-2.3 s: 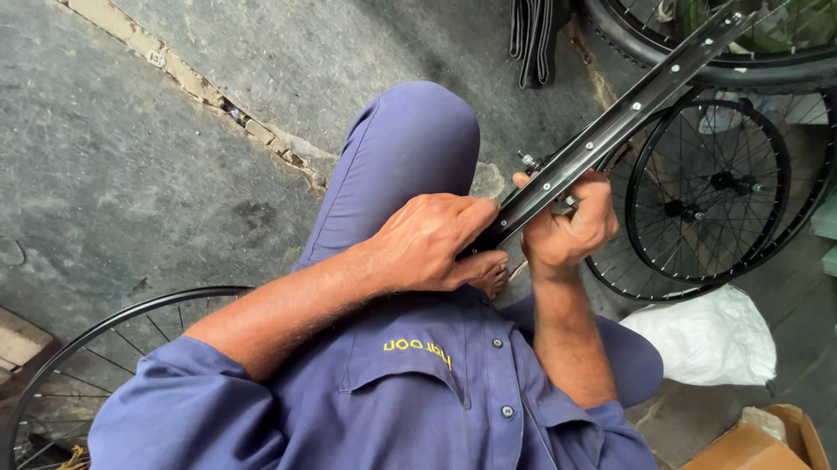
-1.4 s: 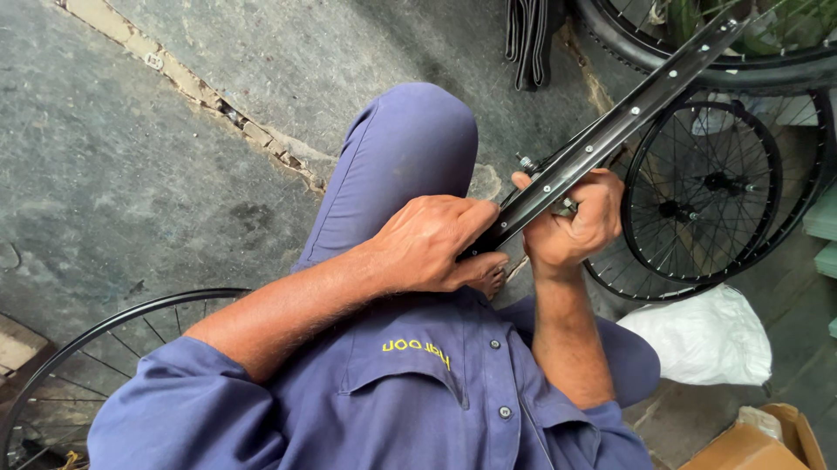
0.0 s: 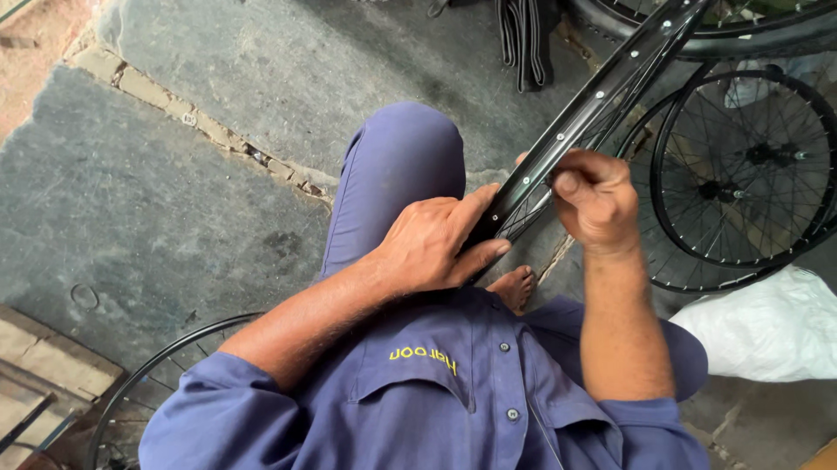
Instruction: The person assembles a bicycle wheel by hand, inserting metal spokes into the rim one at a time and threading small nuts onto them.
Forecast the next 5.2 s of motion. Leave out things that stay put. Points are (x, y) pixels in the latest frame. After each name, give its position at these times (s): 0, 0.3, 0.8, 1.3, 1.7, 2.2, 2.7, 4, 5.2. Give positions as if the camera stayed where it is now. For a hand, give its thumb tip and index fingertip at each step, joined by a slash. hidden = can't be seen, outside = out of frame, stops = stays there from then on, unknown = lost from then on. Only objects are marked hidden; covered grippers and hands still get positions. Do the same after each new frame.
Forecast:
black spoked bicycle wheel: (569, 141) (564, 138) (555, 138) (550, 141) (550, 144) (551, 146) (552, 149) (559, 149) (561, 135)
left hand: (501, 249)/(493, 182) (497, 251)/(487, 193) (494, 252)/(466, 224) (492, 257)/(462, 227) (494, 255)/(463, 227) (491, 254)/(463, 224) (494, 257)/(462, 231) (497, 253)/(479, 209) (494, 255)/(462, 229)
right hand: (562, 181)/(549, 164) (518, 168)/(540, 178) (504, 172)/(510, 162) (526, 202)/(537, 180) (530, 217)/(527, 180) (530, 198)/(537, 172) (537, 202)/(516, 162) (545, 160)/(533, 149) (507, 166)/(506, 159)

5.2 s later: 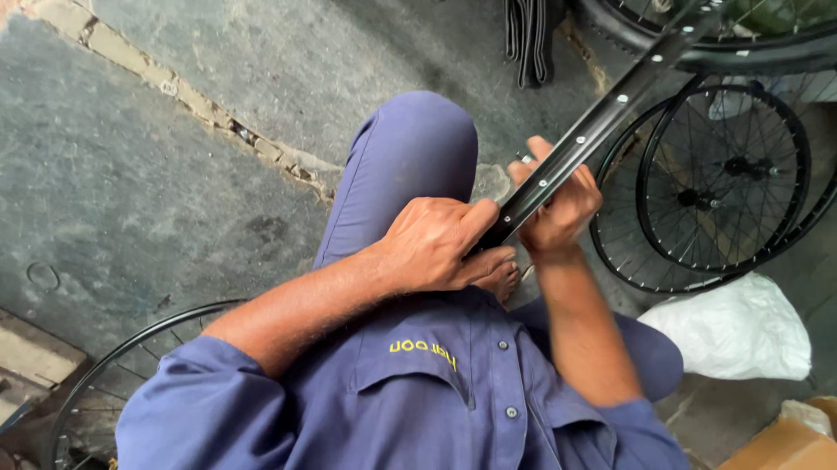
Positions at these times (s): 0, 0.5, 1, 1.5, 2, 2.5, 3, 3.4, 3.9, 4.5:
black spoked bicycle wheel: (582, 142) (576, 144) (577, 148) (579, 150) (574, 149) (575, 147) (571, 150) (576, 150) (578, 149) (563, 160)
left hand: (505, 257)/(474, 229) (502, 256)/(470, 231) (506, 259)/(472, 231) (506, 259)/(474, 233) (505, 259)/(472, 233) (502, 259)/(467, 234) (500, 262)/(467, 237) (502, 260)/(466, 236) (502, 262)/(471, 234) (590, 152)/(554, 106)
right hand: (520, 169)/(521, 161) (515, 175)/(553, 177) (536, 215)/(533, 164) (544, 186)/(544, 174) (511, 177)/(550, 192) (515, 184)/(544, 175) (540, 203)/(532, 169) (520, 182)/(550, 182) (522, 186)/(534, 170) (539, 176)/(536, 169)

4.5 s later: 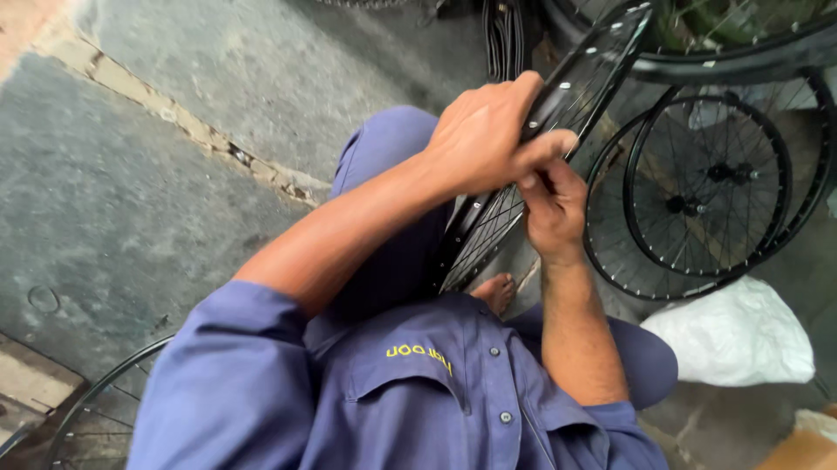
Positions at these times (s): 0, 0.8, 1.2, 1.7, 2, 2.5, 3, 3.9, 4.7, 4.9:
black spoked bicycle wheel: (543, 154) (554, 148) (548, 144) (547, 142) (544, 142) (546, 155) (561, 144) (549, 146) stops
left hand: (568, 145)/(531, 104) (505, 243)/(489, 193) (497, 244)/(475, 201) (496, 248)/(474, 213) (493, 251)/(467, 217) (574, 146)/(535, 114) (514, 240)/(482, 211) (495, 257)/(459, 227) stops
right hand: (524, 174)/(522, 168) (523, 197)/(534, 176) (507, 203)/(508, 161) (487, 162)/(511, 142) (512, 208)/(506, 163) (529, 168)/(528, 174) (544, 176)/(531, 161) (506, 186)/(536, 183) (492, 176)/(535, 186) (507, 189)/(520, 174)

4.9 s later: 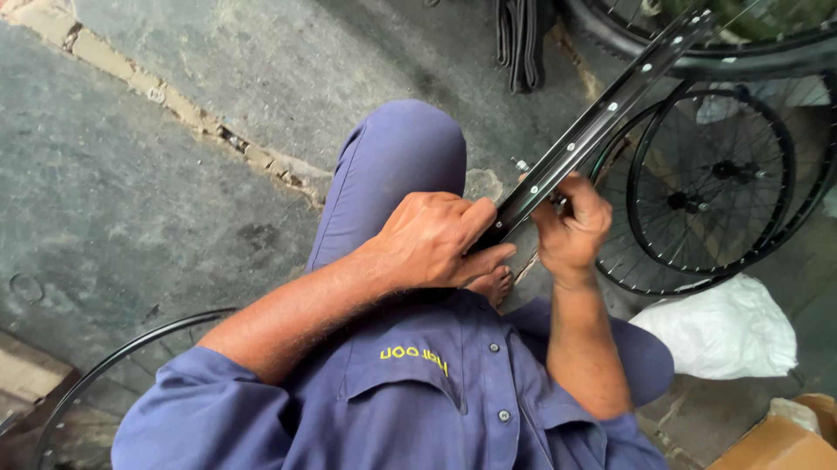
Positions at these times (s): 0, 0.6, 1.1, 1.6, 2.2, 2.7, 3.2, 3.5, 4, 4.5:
black spoked bicycle wheel: (572, 149) (574, 149) (575, 145) (596, 154) (582, 149) (579, 148) (574, 143) (572, 143) (566, 141) (561, 143)
small silver spoke wrench: hidden hidden (566, 165) (618, 156) (548, 180) (551, 197) (544, 192) (549, 185) (542, 188) (534, 191)
left hand: (508, 254)/(471, 229) (540, 214)/(496, 175) (550, 193)/(526, 154) (556, 201)/(540, 165) (505, 249)/(491, 202) (501, 250)/(482, 216) (503, 251)/(483, 215) (501, 248)/(477, 217) (497, 256)/(473, 219) (491, 247)/(468, 216)
right hand: (524, 188)/(538, 172) (537, 204)/(551, 171) (562, 184)/(576, 167) (616, 169)/(628, 155) (525, 188)/(538, 146) (526, 149)/(543, 157) (504, 160)/(536, 148) (520, 197)/(530, 158) (544, 194)/(535, 150) (503, 178)/(501, 146)

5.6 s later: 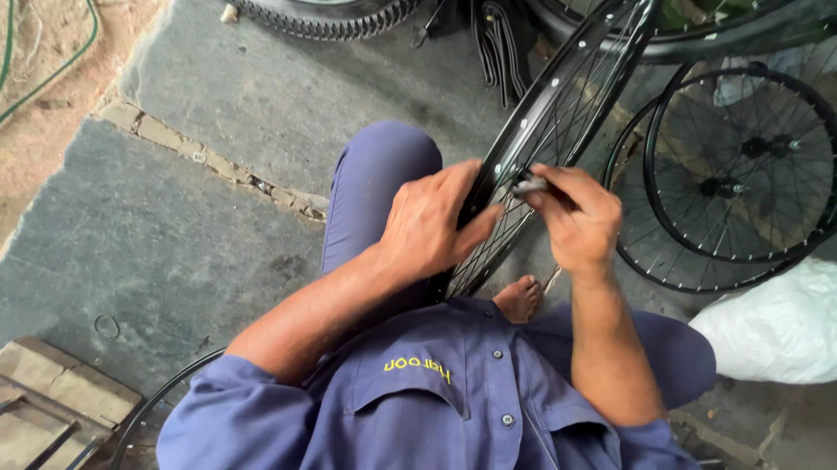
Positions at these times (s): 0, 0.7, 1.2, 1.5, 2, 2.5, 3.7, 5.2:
black spoked bicycle wheel: (543, 146) (521, 151) (512, 147) (511, 148) (521, 148) (520, 149) (514, 146) (517, 140)
small silver spoke wrench: (528, 187) (512, 194) (499, 200) (501, 206) (506, 204) (502, 209) (508, 199) hidden
left hand: (497, 213)/(481, 167) (476, 259)/(452, 223) (473, 255)/(436, 233) (473, 253)/(434, 235) (469, 257)/(443, 228) (469, 253)/(441, 231) (470, 254)/(438, 230) (473, 249)/(447, 223)
right hand: (532, 194)/(539, 172) (507, 185)/(491, 173) (480, 218)/(471, 179) (473, 197)/(489, 186) (479, 194)/(508, 190) (467, 184)/(472, 172) (480, 190)/(498, 179) (493, 199)/(521, 165)

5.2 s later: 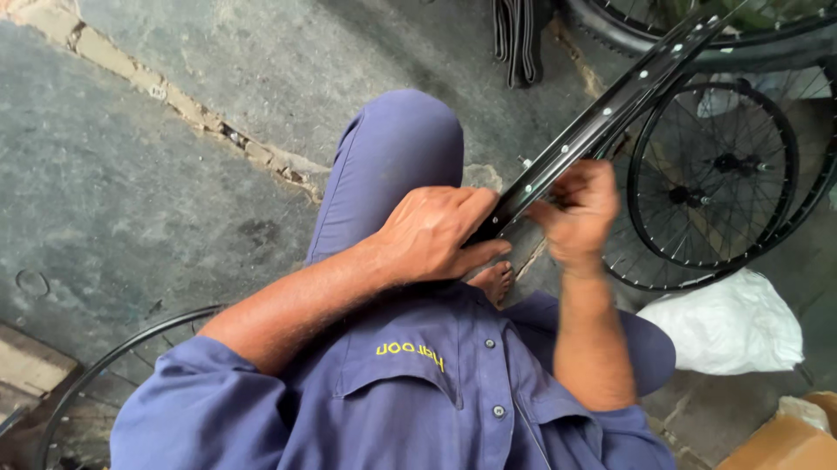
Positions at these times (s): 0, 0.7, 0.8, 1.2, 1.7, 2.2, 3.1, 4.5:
left hand: (504, 251)/(480, 219) (500, 249)/(473, 223) (503, 249)/(476, 220) (502, 247)/(479, 214) (519, 242)/(487, 206) (522, 220)/(512, 174) (506, 247)/(491, 198) (527, 228)/(510, 177)
right hand: (526, 199)/(561, 169) (518, 211)/(534, 187) (534, 207)/(538, 166) (522, 186)/(522, 160) (522, 194)/(514, 167) (551, 211)/(556, 198) (540, 194)/(546, 170) (541, 188)/(539, 174)

